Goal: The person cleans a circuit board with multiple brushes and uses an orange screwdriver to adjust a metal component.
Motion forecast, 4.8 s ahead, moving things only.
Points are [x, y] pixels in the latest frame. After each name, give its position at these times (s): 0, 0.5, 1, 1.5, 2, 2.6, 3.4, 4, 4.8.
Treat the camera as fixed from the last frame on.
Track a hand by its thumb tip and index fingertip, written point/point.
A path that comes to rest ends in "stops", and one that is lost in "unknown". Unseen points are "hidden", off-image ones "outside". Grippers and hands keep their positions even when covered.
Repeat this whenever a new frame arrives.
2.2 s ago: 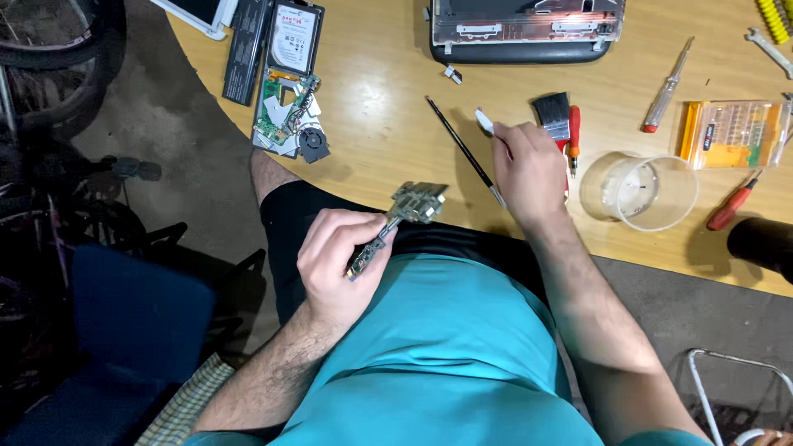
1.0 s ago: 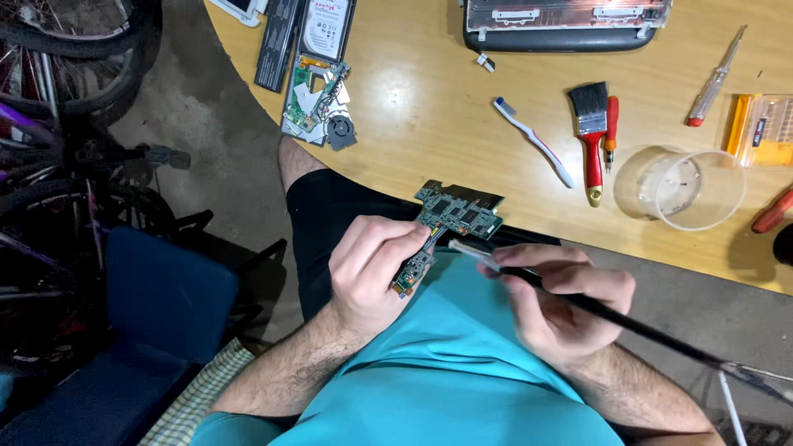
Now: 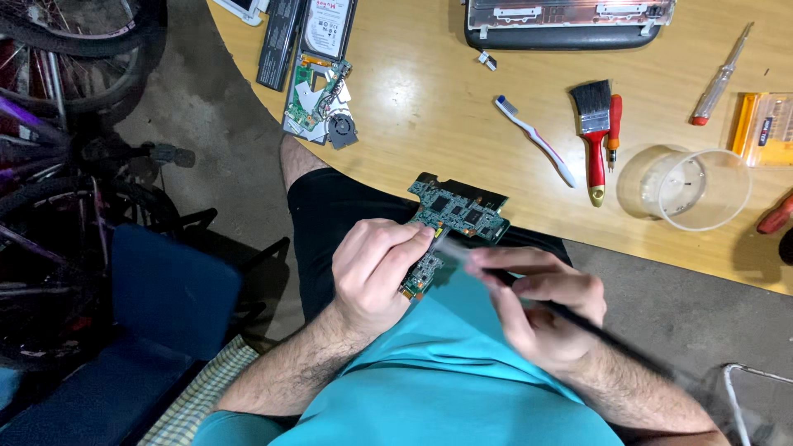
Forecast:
green laptop motherboard: [441, 221] [447, 233] [471, 208] [474, 210] [460, 200] [427, 148] [432, 127] stops
thin black long-handled brush: [582, 325] [597, 173] [642, 176] [640, 184] [598, 167] [522, 123] [564, 134] [546, 158] [532, 168]
left hand: [425, 240]/[430, 234] [454, 254]/[458, 259] [380, 229]/[371, 221] [421, 252]/[425, 230] [422, 221]/[421, 214] [403, 161]/[405, 156] [432, 161]/[417, 136] [458, 178]/[453, 107] [453, 179]/[452, 107]
right hand: [492, 286]/[519, 301] [555, 222]/[552, 229] [525, 215]/[581, 224] [527, 223]/[575, 237] [511, 206]/[552, 217] [516, 150]/[513, 173] [489, 155]/[507, 151] [473, 157]/[490, 156] [475, 152]/[490, 156]

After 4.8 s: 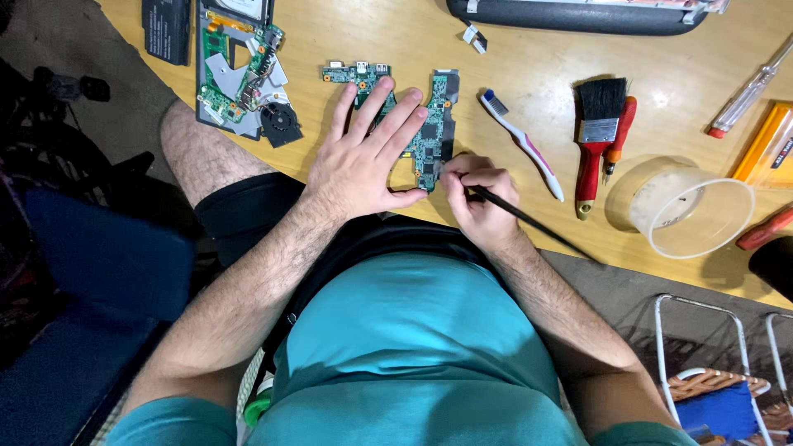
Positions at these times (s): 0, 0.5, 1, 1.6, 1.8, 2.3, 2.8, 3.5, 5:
thin black long-handled brush: [520, 216] [521, 217] [529, 218] [536, 131] [478, 100] [448, 93] [449, 99] [500, 195] [464, 254]
right hand: [452, 175]/[470, 182] [450, 178]/[469, 185] [455, 176]/[470, 183] [445, 159]/[442, 156] [431, 153]/[426, 144] [428, 158]/[431, 146] [427, 159]/[429, 148] [429, 174]/[445, 169] [423, 197]/[434, 204]

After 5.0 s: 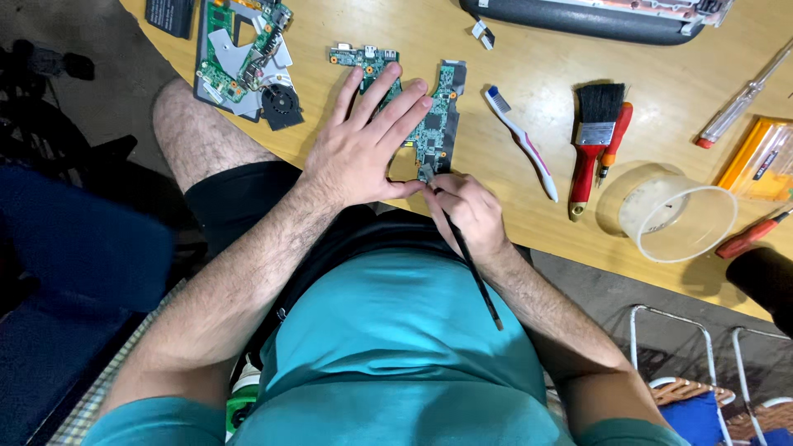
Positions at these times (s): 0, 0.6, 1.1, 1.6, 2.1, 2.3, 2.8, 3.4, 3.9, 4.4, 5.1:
thin black long-handled brush: [462, 245] [543, 208] [525, 216] [541, 179] [471, 78] [469, 73] [470, 74] [460, 78] [477, 102] [513, 116] [507, 113]
right hand: [423, 187]/[435, 194] [476, 182]/[498, 179] [455, 187]/[473, 193] [462, 153]/[479, 156] [439, 130]/[436, 122] [436, 127]/[433, 129] [434, 132]/[433, 130] [434, 131]/[437, 124] [438, 143]/[432, 138] [459, 149]/[462, 142] [446, 144]/[444, 141]

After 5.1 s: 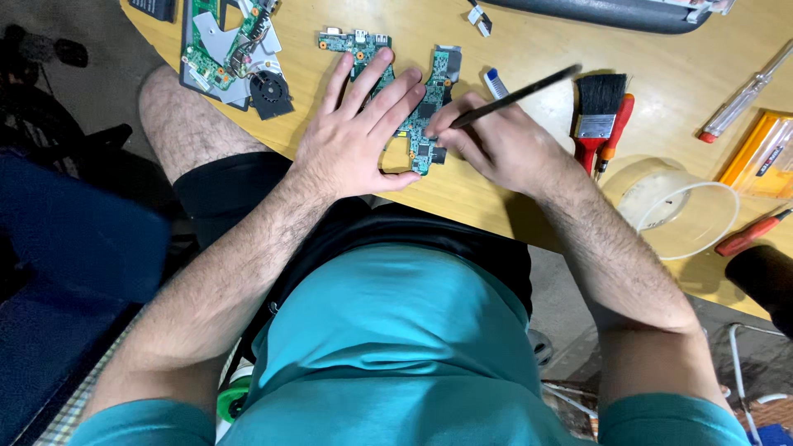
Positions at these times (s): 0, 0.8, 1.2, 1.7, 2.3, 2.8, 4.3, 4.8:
green laptop motherboard: [396, 100] [396, 100] [396, 100] [400, 104] [392, 122] stops
thin black long-handled brush: [503, 103] [488, 134] [473, 142] stops
red-handled wide paintbrush: [591, 139] [591, 139] [591, 139] [591, 139] [591, 139] [589, 136] [435, 90] [419, 94]
left hand: [419, 174]/[422, 85] [418, 176]/[423, 86] [347, 121]/[343, 99] [357, 126]/[349, 98] [354, 134]/[355, 112] [356, 120]/[352, 99] [365, 132]/[360, 85] [362, 131]/[359, 99]
right hand: [440, 135]/[439, 132] [465, 179]/[482, 161] [476, 183]/[501, 150] [441, 157]/[454, 135] [540, 144]/[547, 130] [580, 164]/[602, 150] [453, 88]/[470, 89] [436, 89]/[454, 82]

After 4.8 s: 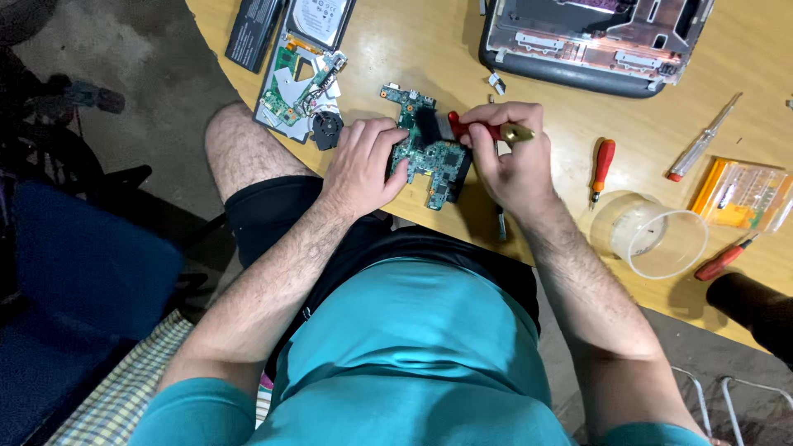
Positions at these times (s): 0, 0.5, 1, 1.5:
red-handled wide paintbrush: [461, 128] [448, 143] [457, 164] [486, 176]
right hand: [475, 123]/[491, 117] [464, 134]/[477, 130] [471, 138]/[482, 137] [507, 152]/[508, 156]

